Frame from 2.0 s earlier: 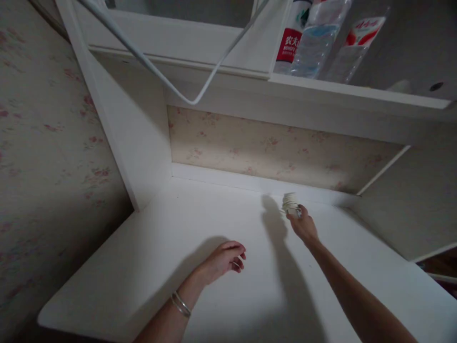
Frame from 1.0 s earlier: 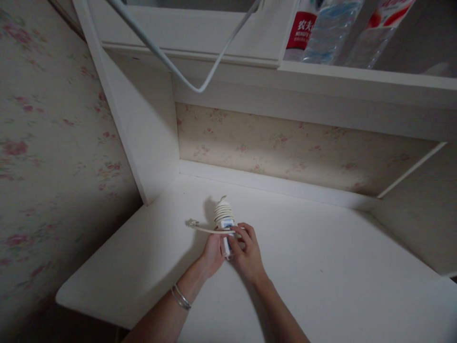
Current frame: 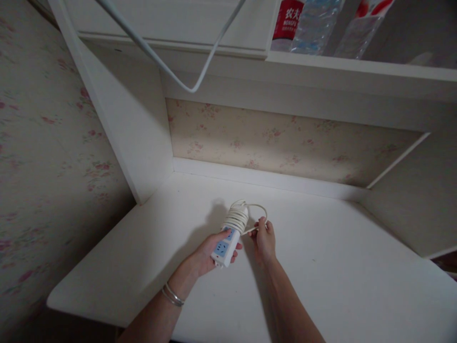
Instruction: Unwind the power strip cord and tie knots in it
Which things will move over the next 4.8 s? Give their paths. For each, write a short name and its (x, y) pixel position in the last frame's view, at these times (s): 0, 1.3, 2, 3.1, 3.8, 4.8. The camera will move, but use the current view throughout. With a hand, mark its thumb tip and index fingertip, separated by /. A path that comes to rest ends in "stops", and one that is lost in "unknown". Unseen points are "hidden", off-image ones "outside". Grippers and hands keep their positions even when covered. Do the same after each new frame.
white power strip with blue sockets and cord: (230, 235) (219, 229) (228, 239) (239, 265) (222, 233) (222, 232)
left hand: (230, 230)/(237, 238) (221, 226)/(228, 228) (228, 236)/(234, 242) (236, 272)/(242, 278) (225, 230)/(229, 234) (224, 230)/(231, 236)
right hand: (263, 216)/(259, 223) (243, 222)/(236, 222) (263, 216)/(259, 216) (250, 221)/(233, 221) (243, 227)/(242, 228) (247, 221)/(239, 228)

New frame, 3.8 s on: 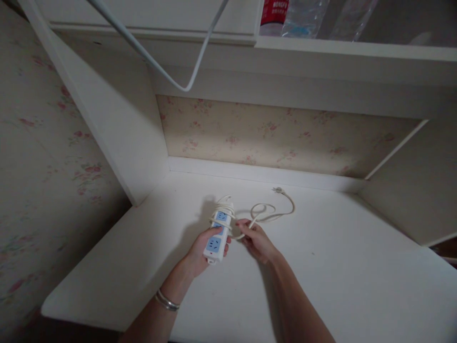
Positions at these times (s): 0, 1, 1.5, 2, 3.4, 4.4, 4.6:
white power strip with blue sockets and cord: (219, 232) (219, 231) (220, 232) (231, 256) (227, 248) (234, 268) (235, 260)
left hand: (221, 229)/(226, 232) (221, 229)/(228, 235) (221, 229)/(228, 235) (231, 260)/(239, 258) (225, 250)/(235, 254) (230, 274)/(238, 275) (235, 264)/(240, 261)

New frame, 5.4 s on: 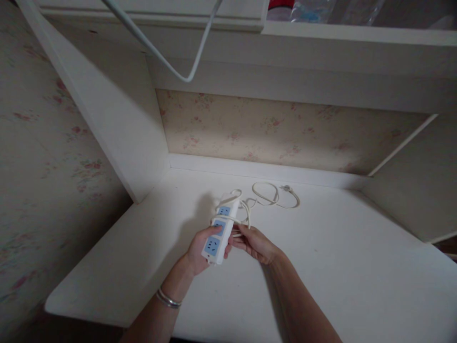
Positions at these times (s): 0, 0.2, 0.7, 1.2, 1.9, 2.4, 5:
white power strip with blue sockets and cord: (220, 230) (231, 255) (232, 246) (218, 230) (168, 226) (152, 220) (158, 207)
left hand: (221, 227)/(231, 233) (231, 259)/(241, 258) (234, 243)/(239, 245) (219, 227)/(226, 233) unknown
right hand: (237, 224)/(227, 229) (247, 216)/(239, 219) (284, 210)/(280, 209) (286, 212)/(283, 211) (312, 218)/(308, 219) (300, 234)/(294, 232) unknown

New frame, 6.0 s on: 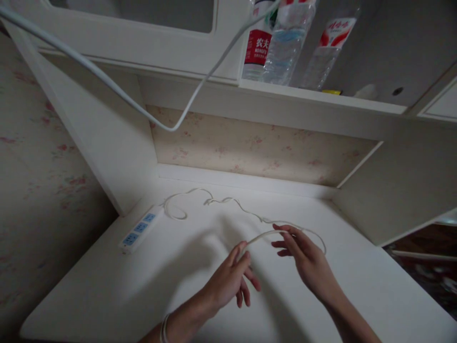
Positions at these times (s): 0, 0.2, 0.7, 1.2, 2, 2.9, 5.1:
left hand: (248, 252)/(247, 246) (231, 246)/(238, 251) (210, 256)/(208, 249) (183, 233)/(189, 227) (191, 213)/(186, 200) (183, 207)/(181, 210) (188, 212)/(185, 209)
right hand: (286, 234)/(278, 229) (259, 265)/(250, 247) (261, 263)/(250, 273) (260, 250)/(254, 242) (333, 253)/(332, 258) unknown

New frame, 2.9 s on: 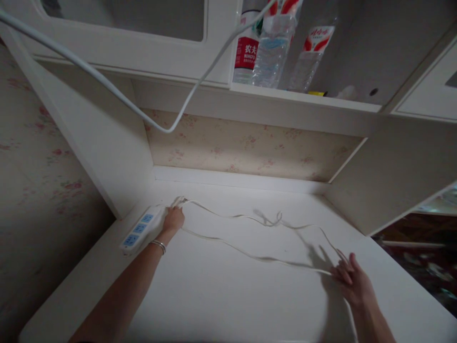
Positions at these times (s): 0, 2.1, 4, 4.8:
left hand: (180, 208)/(179, 211) (186, 212)/(183, 210) (199, 222)/(197, 230) (217, 220)/(219, 210)

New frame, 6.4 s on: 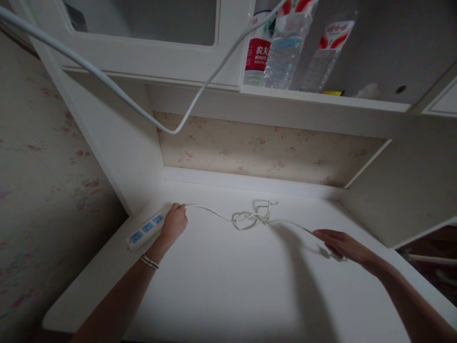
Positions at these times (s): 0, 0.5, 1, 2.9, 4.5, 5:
left hand: (183, 211)/(186, 208) (221, 226)/(227, 211) (231, 244)/(227, 242) (217, 214)/(217, 221) (225, 247)/(233, 242) (204, 230)/(207, 226)
right hand: (316, 233)/(318, 241) (250, 225)/(252, 235) (277, 223)/(276, 228) (347, 231)/(346, 227) (212, 224)/(213, 240) (201, 241)/(198, 238)

